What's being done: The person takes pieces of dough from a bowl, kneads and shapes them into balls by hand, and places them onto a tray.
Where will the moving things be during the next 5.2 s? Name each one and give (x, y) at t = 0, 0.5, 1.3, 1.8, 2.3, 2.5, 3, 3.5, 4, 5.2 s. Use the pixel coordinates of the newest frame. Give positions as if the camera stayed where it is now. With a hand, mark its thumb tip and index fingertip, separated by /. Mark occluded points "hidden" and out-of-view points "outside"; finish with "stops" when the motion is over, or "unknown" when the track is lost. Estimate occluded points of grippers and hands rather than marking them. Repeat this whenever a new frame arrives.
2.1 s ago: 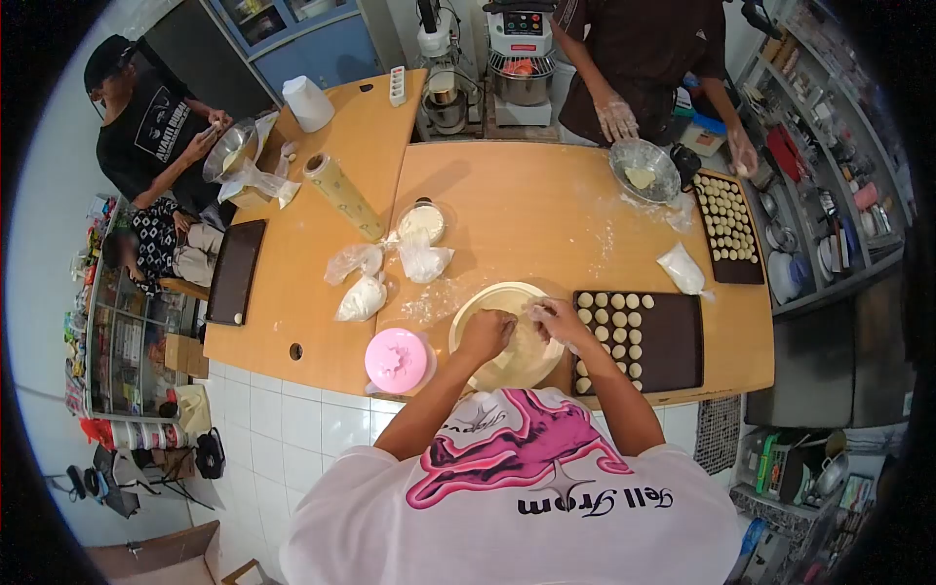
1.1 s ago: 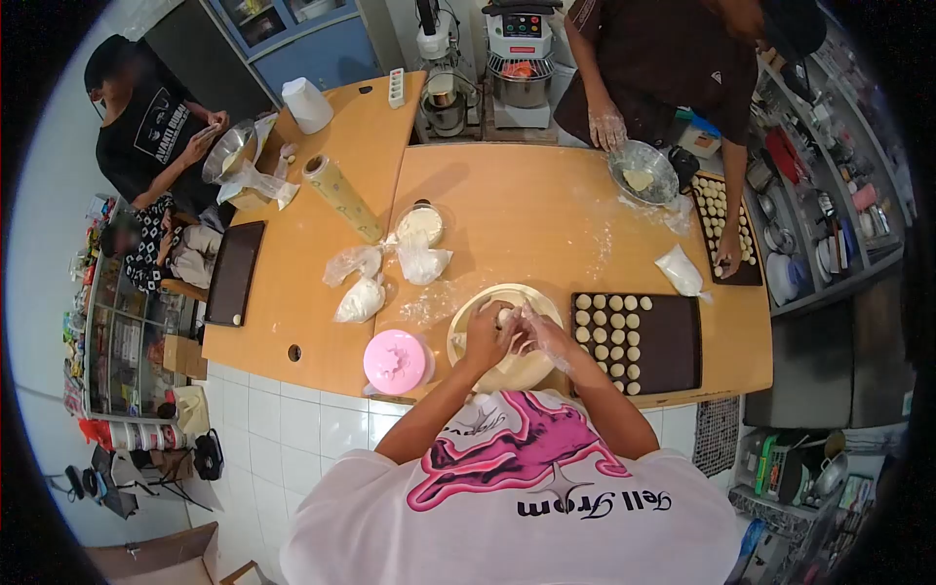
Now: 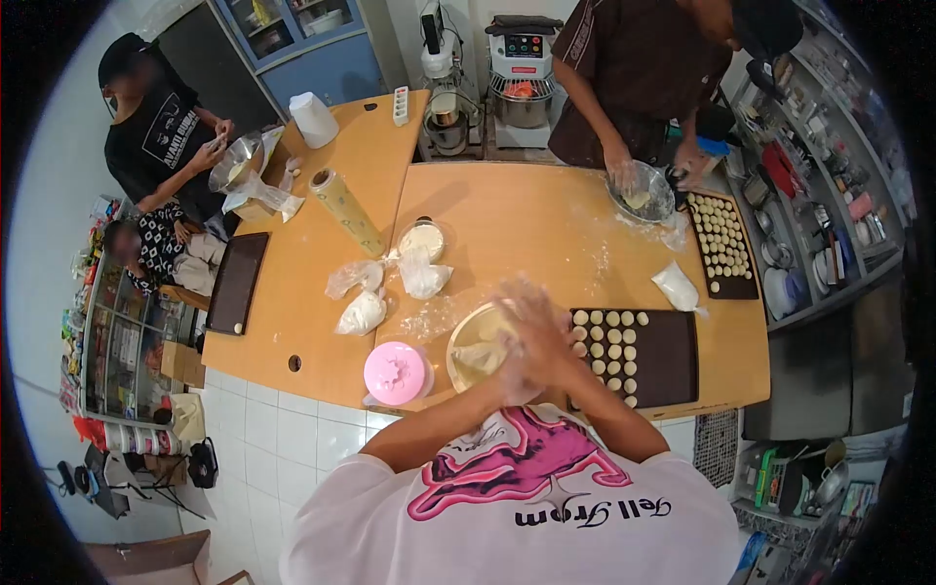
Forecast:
left hand: (522, 318)/(565, 309) (517, 323)/(558, 309) (483, 295)/(532, 278) (498, 310)/(541, 302) (483, 305)/(530, 293) (499, 320)/(549, 302) (466, 298)/(517, 283) (505, 316)/(552, 302) (481, 293)/(531, 279) (512, 308)/(558, 303)
right hand: (496, 337)/(492, 295) (491, 378)/(469, 350) (496, 378)/(479, 337) (496, 349)/(482, 312) (498, 370)/(476, 337) (482, 373)/(462, 342) (502, 366)/(488, 333) (488, 366)/(468, 334) stops

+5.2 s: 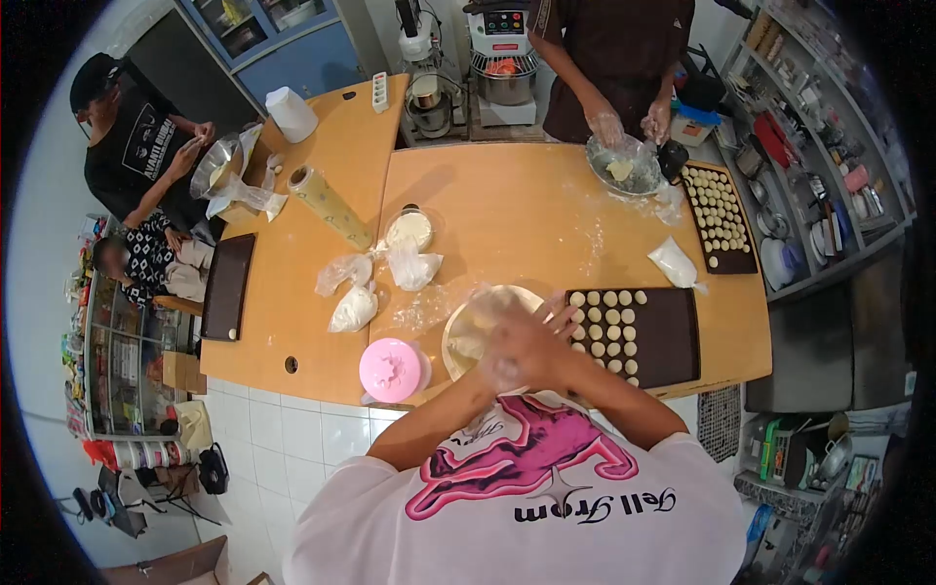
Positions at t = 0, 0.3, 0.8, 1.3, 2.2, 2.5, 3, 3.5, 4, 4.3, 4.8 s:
small dough ball: hidden hidden hidden hidden (599, 309) (646, 311) stops
left hand: (504, 299)/(552, 290) (505, 300)/(543, 285) (491, 283)/(540, 275) (525, 298)/(572, 285) (497, 303)/(544, 311) (431, 310)/(468, 301) (433, 317)/(464, 311) (432, 320)/(461, 313) (426, 322)/(455, 315) (423, 328)/(451, 320) (421, 330)/(448, 321)
right hand: (486, 368)/(462, 335) (501, 342)/(488, 304) (494, 388)/(465, 361) (501, 348)/(486, 298) (587, 308)/(586, 299) (641, 308)/(644, 303) (640, 322)/(647, 310) (642, 321)/(649, 308) (646, 324)/(652, 305) (643, 304)/(648, 291) (641, 308)/(644, 292)

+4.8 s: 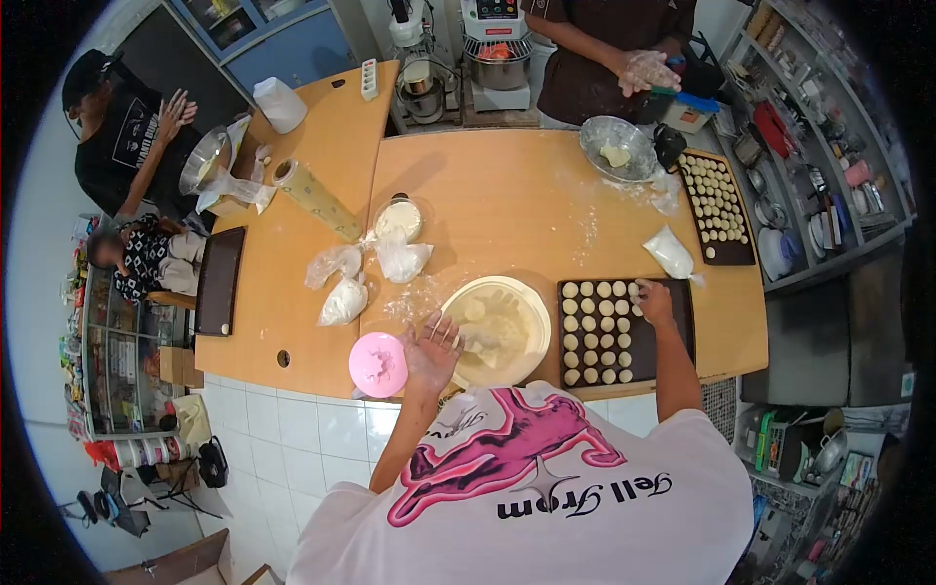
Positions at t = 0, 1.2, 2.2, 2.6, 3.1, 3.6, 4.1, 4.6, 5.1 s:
large lump of dough: (480, 336) (480, 336) (480, 336) (480, 336) (469, 343) (475, 337) (477, 328) (483, 326) (498, 342)
left hand: (410, 324)/(437, 315) (407, 329)/(435, 316) (408, 332)/(438, 321) (416, 337)/(442, 330) (470, 348)/(477, 353) (479, 338)/(465, 333) (499, 311)/(496, 309) (506, 293)/(507, 297) (520, 307)/(521, 297)
right hand: (636, 299)/(639, 283) (635, 296)/(635, 277) (635, 310)/(640, 298) (635, 318)/(645, 299) (499, 353)/(496, 324) (479, 352)/(486, 320) (491, 350)/(498, 309) (485, 345)/(492, 318) (490, 353)/(491, 336)

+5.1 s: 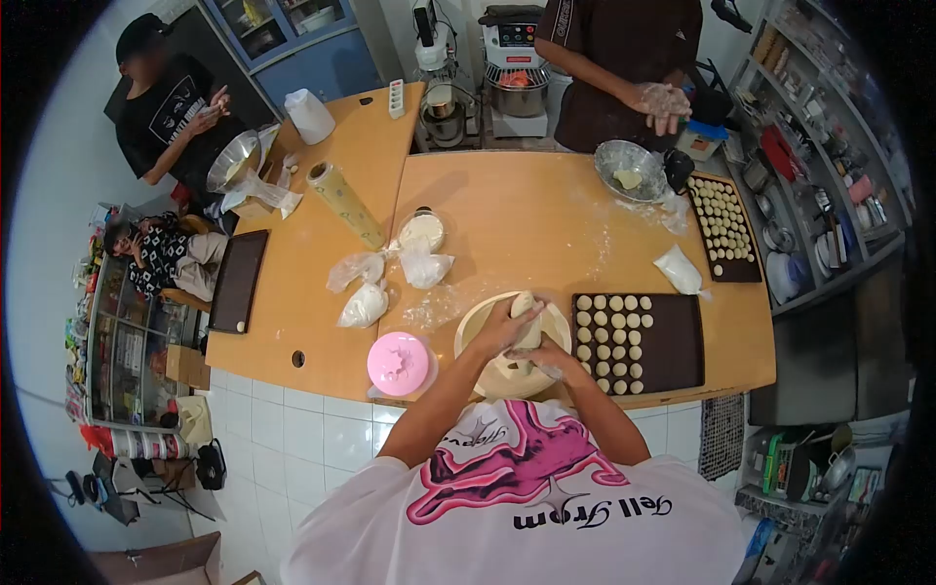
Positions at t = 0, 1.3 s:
right hand: (508, 355)/(508, 341) (510, 355)/(519, 323)

